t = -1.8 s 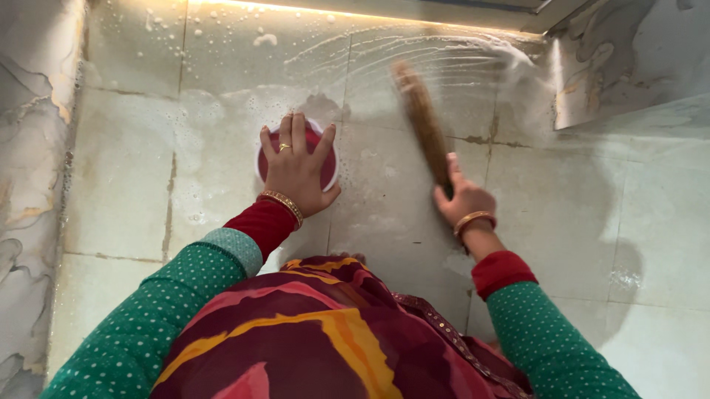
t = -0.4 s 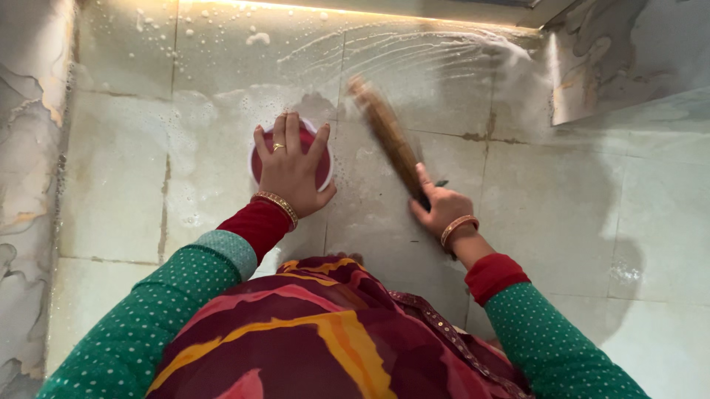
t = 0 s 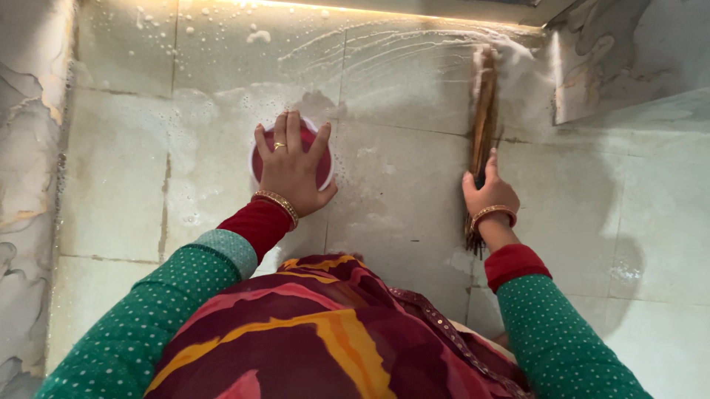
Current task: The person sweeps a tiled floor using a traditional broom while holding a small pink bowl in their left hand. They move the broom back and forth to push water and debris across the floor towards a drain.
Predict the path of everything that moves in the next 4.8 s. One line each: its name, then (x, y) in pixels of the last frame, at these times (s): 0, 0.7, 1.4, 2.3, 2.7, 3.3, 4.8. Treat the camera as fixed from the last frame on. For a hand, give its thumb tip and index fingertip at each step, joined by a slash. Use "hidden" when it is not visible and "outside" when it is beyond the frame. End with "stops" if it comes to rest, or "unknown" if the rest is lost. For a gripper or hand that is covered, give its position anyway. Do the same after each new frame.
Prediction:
brown stick broom: (481, 144) (462, 146) (427, 146) (455, 169) (389, 172) (389, 191) (415, 154)
small pink bowl with white rim: (292, 155) (292, 155) (292, 155) (292, 154) (292, 156) (292, 153) (268, 169)
left hand: (332, 184)/(325, 124) (333, 183)/(325, 123) (333, 182)/(326, 124) (335, 183)/(324, 125) (333, 183)/(323, 124) (333, 184)/(322, 123) (308, 206)/(303, 142)
right hand: (466, 176)/(493, 149) (456, 180)/(480, 151) (433, 187)/(450, 151) (444, 200)/(471, 171) (414, 216)/(418, 175) (413, 225)/(411, 183) (418, 194)/(435, 156)

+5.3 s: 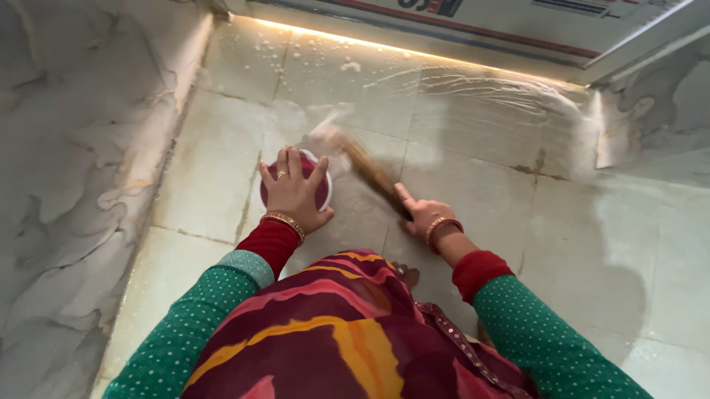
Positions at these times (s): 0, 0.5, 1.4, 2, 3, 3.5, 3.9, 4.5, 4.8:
brown stick broom: (383, 186) (373, 190) (320, 166) (273, 173) (411, 150) (298, 129) (278, 159) (275, 123) (275, 103)
small pink bowl with white rim: (296, 184) (222, 224) (211, 233) (202, 222) (197, 233) stops
left hand: (328, 214)/(323, 159) (267, 235)/(237, 187) (257, 239)/(218, 195) (249, 224)/(208, 175) (241, 247)/(213, 193) (242, 246)/(217, 191) (245, 247)/(218, 191) (243, 247)/(211, 191) (243, 248)/(213, 193)
right hand: (407, 222)/(404, 182) (408, 222)/(394, 186) (346, 190)/(336, 161) (311, 193)/(296, 161) (397, 172)/(420, 146) (299, 156)/(307, 122) (312, 165)/(294, 144) (307, 138)/(295, 114) (297, 134)/(291, 100)

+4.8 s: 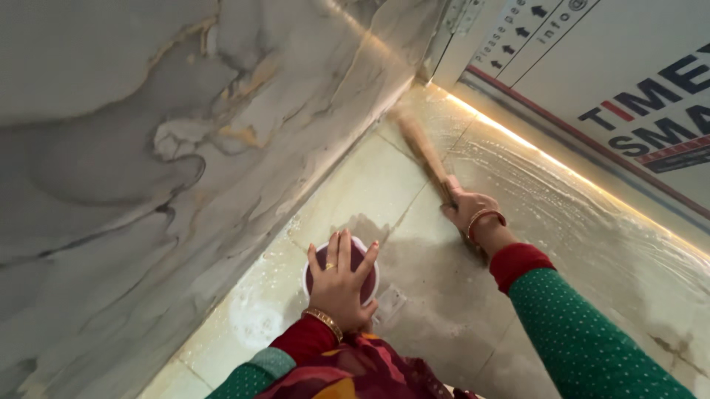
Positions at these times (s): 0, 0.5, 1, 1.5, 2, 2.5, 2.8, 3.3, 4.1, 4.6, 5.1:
brown stick broom: (436, 172) (452, 149) (411, 231) (395, 234) (385, 230) (412, 226) (444, 234) (396, 242) (434, 248) (409, 231) (469, 222)
left hand: (374, 304)/(375, 244) (374, 302)/(375, 238) (378, 289)/(374, 229) (363, 307)/(377, 245) (363, 304)/(373, 244) (358, 313)/(372, 253) stops
right hand: (445, 208)/(452, 175) (458, 183)/(467, 148) (440, 243)/(425, 216) (425, 259)/(417, 229) (415, 266)/(410, 231) (413, 260)/(425, 226) (459, 266)/(461, 237) (422, 275)/(418, 241) (459, 279)/(456, 250) (440, 271)/(436, 238) (459, 255)/(481, 227)

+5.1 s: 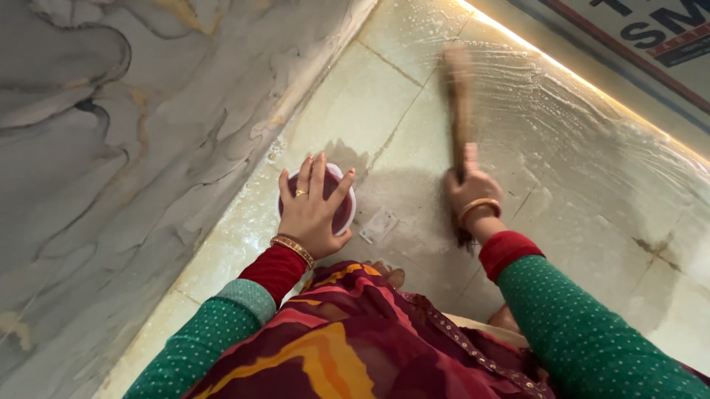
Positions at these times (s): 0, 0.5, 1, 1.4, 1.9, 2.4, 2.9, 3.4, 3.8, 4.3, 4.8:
brown stick broom: (460, 139) (500, 140) (516, 143) (420, 168) (423, 143) (483, 145) (547, 163) (436, 179) (436, 156) (478, 153) (519, 148)
right hand: (450, 173)/(473, 143) (481, 167)/(510, 141) (504, 171)/(525, 142) (450, 196)/(448, 161) (437, 190)/(445, 154) (465, 173)/(492, 144) (524, 185)/(557, 172) (460, 209)/(458, 182) (439, 194)/(452, 158) (462, 186)/(488, 155) (498, 180)/(526, 156)

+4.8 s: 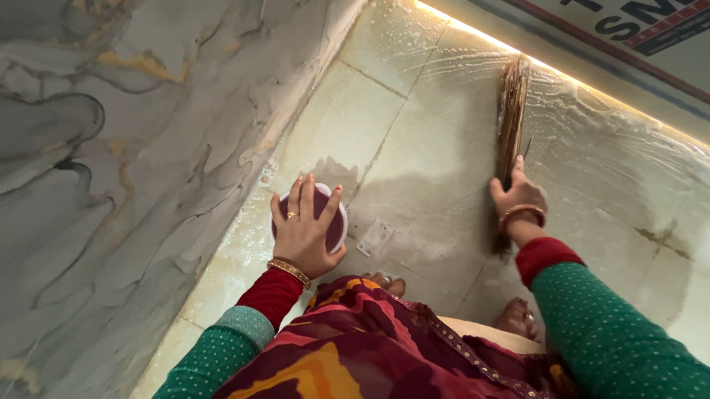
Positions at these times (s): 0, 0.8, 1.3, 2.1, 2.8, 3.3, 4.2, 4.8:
brown stick broom: (508, 150) (415, 165) (427, 134) (401, 154) (368, 181) (375, 175) (366, 161) (384, 147)
small pink bowl with white rim: (309, 221) (309, 221) (309, 222) (283, 260) (288, 233) (296, 228) (303, 232) (307, 234)
left hand: (341, 248)/(339, 188) (340, 247)/(339, 187) (337, 251)/(341, 190) (319, 280)/(309, 222) (325, 250)/(312, 191) (341, 233)/(307, 177) (343, 255)/(321, 189) (349, 250)/(322, 187)
right hand: (491, 183)/(517, 156) (419, 201)/(427, 164) (425, 170)/(441, 132) (410, 186)/(416, 147) (395, 211)/(385, 175) (400, 202)/(392, 167) (402, 186)/(387, 157) (416, 176)/(406, 145)

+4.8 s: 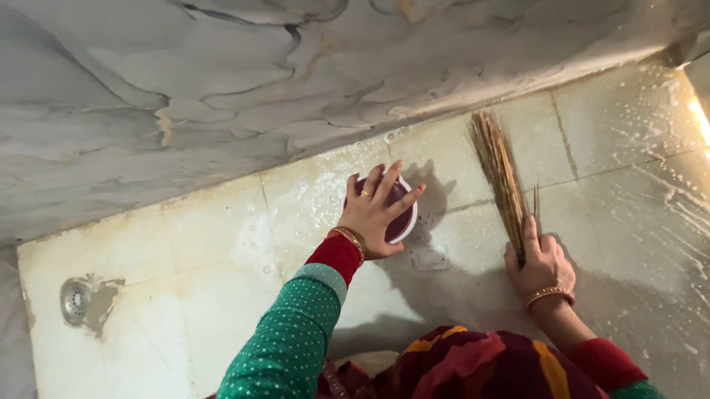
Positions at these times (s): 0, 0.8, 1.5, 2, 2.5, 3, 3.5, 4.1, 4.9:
brown stick broom: (507, 202) (517, 205) (474, 229) (371, 231) (289, 266) (320, 289) (318, 249) (233, 289) (172, 333)
small pink bowl with white rim: (380, 208) (340, 223) (253, 272) (240, 287) (203, 322) (205, 315) (162, 352) (141, 378) outside
small white sachet wrapper: (429, 259) (429, 259) (429, 259) (429, 259) (363, 296) (371, 273) (305, 268) (268, 297) (221, 336)
left hand: (397, 249)/(425, 188) (358, 261)/(374, 203) (273, 304)/(277, 256) (254, 319)/(260, 275) (219, 354)/(217, 312) (226, 343)/(211, 291) (186, 374)/(170, 325) (166, 396)/(147, 350) outside/(108, 374)
right hand: (508, 250)/(527, 218) (496, 232)/(533, 212) (453, 252)/(489, 241) (360, 257)/(385, 235) (293, 305)/(306, 276) (309, 323)/(333, 303) (313, 269)/(333, 256) (253, 310)/(247, 285) (196, 357)/(185, 334)

